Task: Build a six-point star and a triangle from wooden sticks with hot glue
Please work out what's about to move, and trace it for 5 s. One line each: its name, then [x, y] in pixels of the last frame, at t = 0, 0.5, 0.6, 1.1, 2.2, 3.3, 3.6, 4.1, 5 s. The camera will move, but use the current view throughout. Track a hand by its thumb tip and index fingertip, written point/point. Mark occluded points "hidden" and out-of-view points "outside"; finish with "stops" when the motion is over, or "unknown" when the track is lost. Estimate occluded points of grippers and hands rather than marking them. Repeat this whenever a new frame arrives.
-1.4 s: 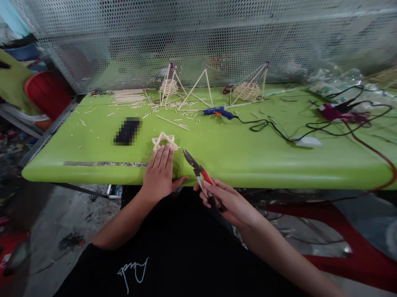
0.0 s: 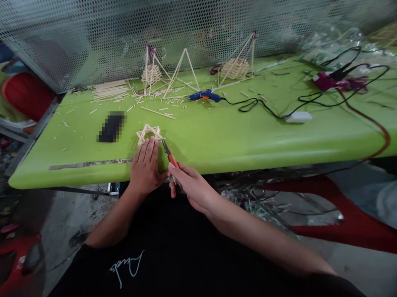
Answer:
red-handled pruning shears: [172, 160] [172, 159] [171, 159] [171, 159] [172, 159] [163, 111] [167, 109] [174, 106] [189, 123]
short wooden stick: hidden hidden hidden hidden hidden hidden hidden [137, 106] [136, 126]
left hand: [165, 166]/[157, 140] [162, 165]/[158, 140] [162, 165]/[158, 140] [163, 166]/[158, 140] [151, 145]/[153, 130] [150, 111]/[145, 104] [150, 110]/[145, 104] [140, 106]/[143, 107] [145, 123]/[145, 131]
right hand: [164, 162]/[168, 175] [163, 163]/[167, 175] [163, 163]/[167, 174] [163, 162]/[167, 173] [166, 169]/[177, 181] [156, 121]/[161, 121] unknown

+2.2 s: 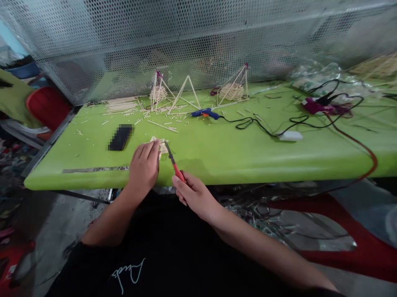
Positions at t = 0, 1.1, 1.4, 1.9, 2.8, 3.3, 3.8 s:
red-handled pruning shears: [176, 167] [169, 125] [172, 123] [179, 121] [189, 134] [180, 141] [181, 143]
short wooden stick: hidden hidden hidden [146, 119] [145, 136] [147, 140] [146, 142]
left hand: [157, 154]/[159, 140] [157, 124]/[153, 117] [157, 123]/[153, 118] [149, 120]/[151, 120] [152, 134]/[152, 142] [157, 139]/[161, 132] [157, 138]/[159, 137]
right hand: [170, 175]/[179, 188] [162, 133]/[166, 133] unknown

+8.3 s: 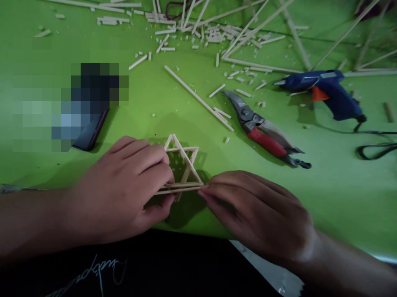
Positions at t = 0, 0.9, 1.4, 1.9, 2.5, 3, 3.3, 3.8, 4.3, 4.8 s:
short wooden stick: [176, 191] [177, 188] [177, 189] [178, 187] [179, 187] [179, 186] [179, 185] [178, 185] [186, 206] [176, 180]
left hand: [170, 188]/[164, 188] [165, 186]/[164, 192] [168, 185]/[163, 191] [167, 185]/[163, 192] [168, 184]/[161, 190] [166, 182]/[164, 188] [166, 183]/[165, 188] [167, 186]/[162, 188] [179, 205]/[185, 192] [177, 189]/[173, 196]
right hand: [203, 192]/[203, 195] [203, 194]/[199, 194] [205, 194]/[200, 194] [204, 192]/[204, 188] [204, 187]/[202, 190] [209, 184]/[211, 193] [207, 185]/[209, 193] [204, 187]/[204, 192] [227, 215]/[211, 214] [242, 147]/[251, 146]

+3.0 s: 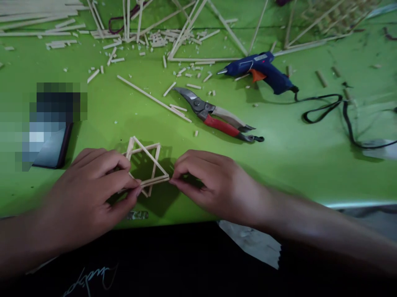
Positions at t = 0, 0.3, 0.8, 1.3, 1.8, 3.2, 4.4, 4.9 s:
red-handled pruning shears: [214, 116] [214, 116] [214, 116] [214, 116] [214, 119] [186, 152] [183, 161] [181, 161]
short wooden stick: [148, 184] [148, 184] [148, 184] [149, 201] [129, 180] [104, 158] [107, 159] [109, 157]
left hand: [135, 183]/[136, 189] [135, 185]/[137, 189] [135, 187]/[135, 190] [144, 201]/[150, 189] [129, 187]/[130, 194] [109, 162]/[127, 178] [111, 165]/[130, 177] [117, 162]/[131, 176]
right hand: [174, 177]/[177, 184] [173, 178]/[175, 185] [170, 180]/[171, 185] [181, 200]/[170, 202] [198, 138]/[206, 135] [177, 171]/[185, 176] [178, 179]/[189, 188] [175, 179]/[187, 188]

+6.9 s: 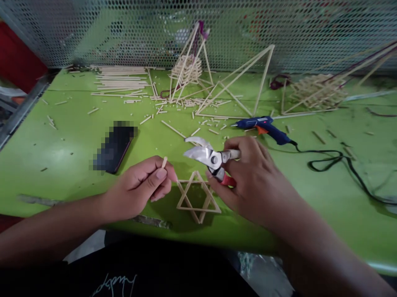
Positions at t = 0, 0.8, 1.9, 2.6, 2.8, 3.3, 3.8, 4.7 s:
red-handled pruning shears: [221, 166] [210, 178] [249, 146] [252, 153] [252, 153] [244, 154] [257, 146] [236, 144]
short wooden stick: [163, 166] [167, 171] [163, 160] [163, 159] [166, 161] [158, 150] [156, 147] [156, 147]
long wooden stick: [176, 131] [176, 131] [176, 131] [176, 131] [176, 131] [176, 131] [198, 145] [206, 119]
left hand: [168, 171]/[172, 184] [174, 175]/[176, 188] [167, 165]/[174, 175] [168, 164]/[163, 168] [168, 165]/[166, 167] [154, 154]/[157, 151] [175, 134]/[177, 137] [186, 125]/[195, 121]
right hand: [211, 172]/[222, 180] [206, 188]/[216, 194] [236, 154]/[233, 158] [247, 164]/[257, 166] [248, 164]/[257, 164] [241, 164]/[250, 167] [244, 152]/[264, 165] [220, 152]/[219, 158]

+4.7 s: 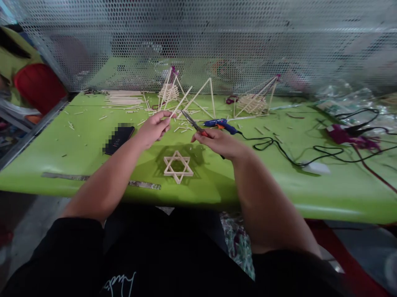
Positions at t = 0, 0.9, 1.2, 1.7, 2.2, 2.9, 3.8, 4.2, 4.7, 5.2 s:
red-handled pruning shears: [201, 131] [198, 129] [196, 130] [195, 130] [199, 122] [198, 127] [195, 129] [191, 127] [186, 126] [192, 126]
long wooden stick: [176, 110] [169, 126] [169, 126] [167, 127] [160, 119] [166, 119] [169, 120] [167, 121] [159, 122] [152, 140]
left hand: [169, 121]/[175, 119] [171, 125]/[176, 129] [170, 126]/[174, 131] [168, 127]/[172, 131] [165, 121]/[168, 124] [167, 116]/[170, 117] [170, 126]/[170, 121] [168, 126]/[168, 126] [160, 126]/[159, 128] [149, 144]/[150, 142]
right hand: [192, 137]/[193, 142] [186, 137]/[200, 140] [187, 139]/[197, 140] [186, 137]/[194, 141] [188, 129]/[197, 133] [183, 134]/[190, 137] [182, 137]/[189, 136] [179, 132]/[190, 138] [175, 129]/[186, 130] [182, 131]/[194, 136]

